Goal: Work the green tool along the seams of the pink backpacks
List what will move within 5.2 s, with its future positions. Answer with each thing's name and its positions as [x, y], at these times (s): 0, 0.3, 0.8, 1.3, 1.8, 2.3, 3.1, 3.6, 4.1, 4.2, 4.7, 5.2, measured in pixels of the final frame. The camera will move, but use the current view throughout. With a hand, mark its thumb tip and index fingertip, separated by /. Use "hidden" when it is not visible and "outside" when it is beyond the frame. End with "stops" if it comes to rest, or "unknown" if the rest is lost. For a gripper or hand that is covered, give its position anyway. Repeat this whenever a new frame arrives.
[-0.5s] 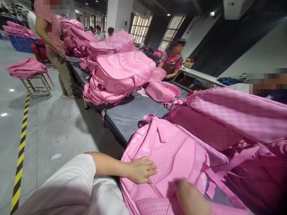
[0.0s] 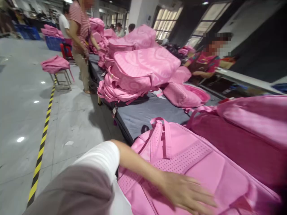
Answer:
green pen-shaped tool: [194, 207] [199, 210] [206, 214] outside outside outside outside [205, 212] outside outside [216, 213] [211, 204]
pink backpack with red tag: [184, 173] [181, 178] [173, 173] [181, 169] [184, 166] [185, 165] [248, 213] [191, 200] [188, 197] [190, 196] [188, 189] [189, 183]
left hand: [192, 214]/[203, 211] [216, 205]/[204, 196] [202, 186]/[201, 176] [197, 189]/[191, 185] [200, 189]/[189, 185] [200, 189]/[191, 185] [229, 207]/[217, 190] [186, 168]/[187, 163] [188, 175]/[231, 182] [187, 177]/[235, 187] [194, 176]/[228, 182] [195, 173]/[222, 177]

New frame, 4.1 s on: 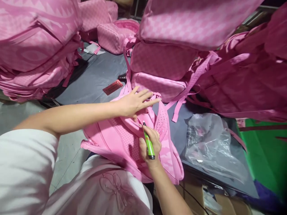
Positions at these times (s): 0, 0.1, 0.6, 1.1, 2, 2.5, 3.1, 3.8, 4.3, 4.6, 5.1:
green pen-shaped tool: [149, 142] [154, 137] [155, 128] [153, 123] [150, 122] [151, 123] [142, 119] [137, 116] [135, 114] [136, 115] [142, 117]
pink backpack with red tag: [134, 136] [134, 135] [132, 133] [132, 129] [130, 127] [130, 127] [129, 132] [136, 134] [134, 133] [134, 133] [122, 129]
left hand: [137, 114]/[159, 97] [137, 116]/[161, 99] [142, 111]/[159, 98] [142, 108]/[156, 97] [143, 107]/[153, 97] [142, 108]/[153, 97] [125, 109]/[144, 87] [127, 103]/[143, 90] [124, 103]/[139, 87] [125, 102]/[139, 88] [128, 102]/[138, 87]
right hand: [142, 136]/[143, 126] [148, 132]/[150, 122] [147, 125]/[145, 120] [148, 122]/[145, 121] [145, 122]/[141, 119] [145, 122]/[141, 119] [138, 120]/[135, 114] [133, 116]/[131, 110] [131, 113]/[130, 110] [131, 112]/[129, 109] [143, 114]/[140, 115]

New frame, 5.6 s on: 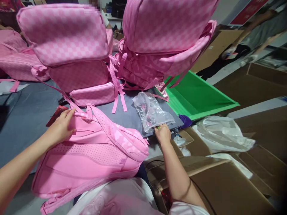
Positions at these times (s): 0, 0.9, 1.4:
green pen-shaped tool: [161, 127] [163, 135] [123, 152]
pink backpack with red tag: [90, 152] [91, 154] [82, 157]
small black card with pink charm: hidden [155, 134] [109, 148]
left hand: [75, 127]/[76, 108] [75, 128]/[75, 109] [103, 142]/[102, 131]
right hand: [156, 126]/[156, 126] [159, 134]/[159, 132] [117, 145]/[111, 146]

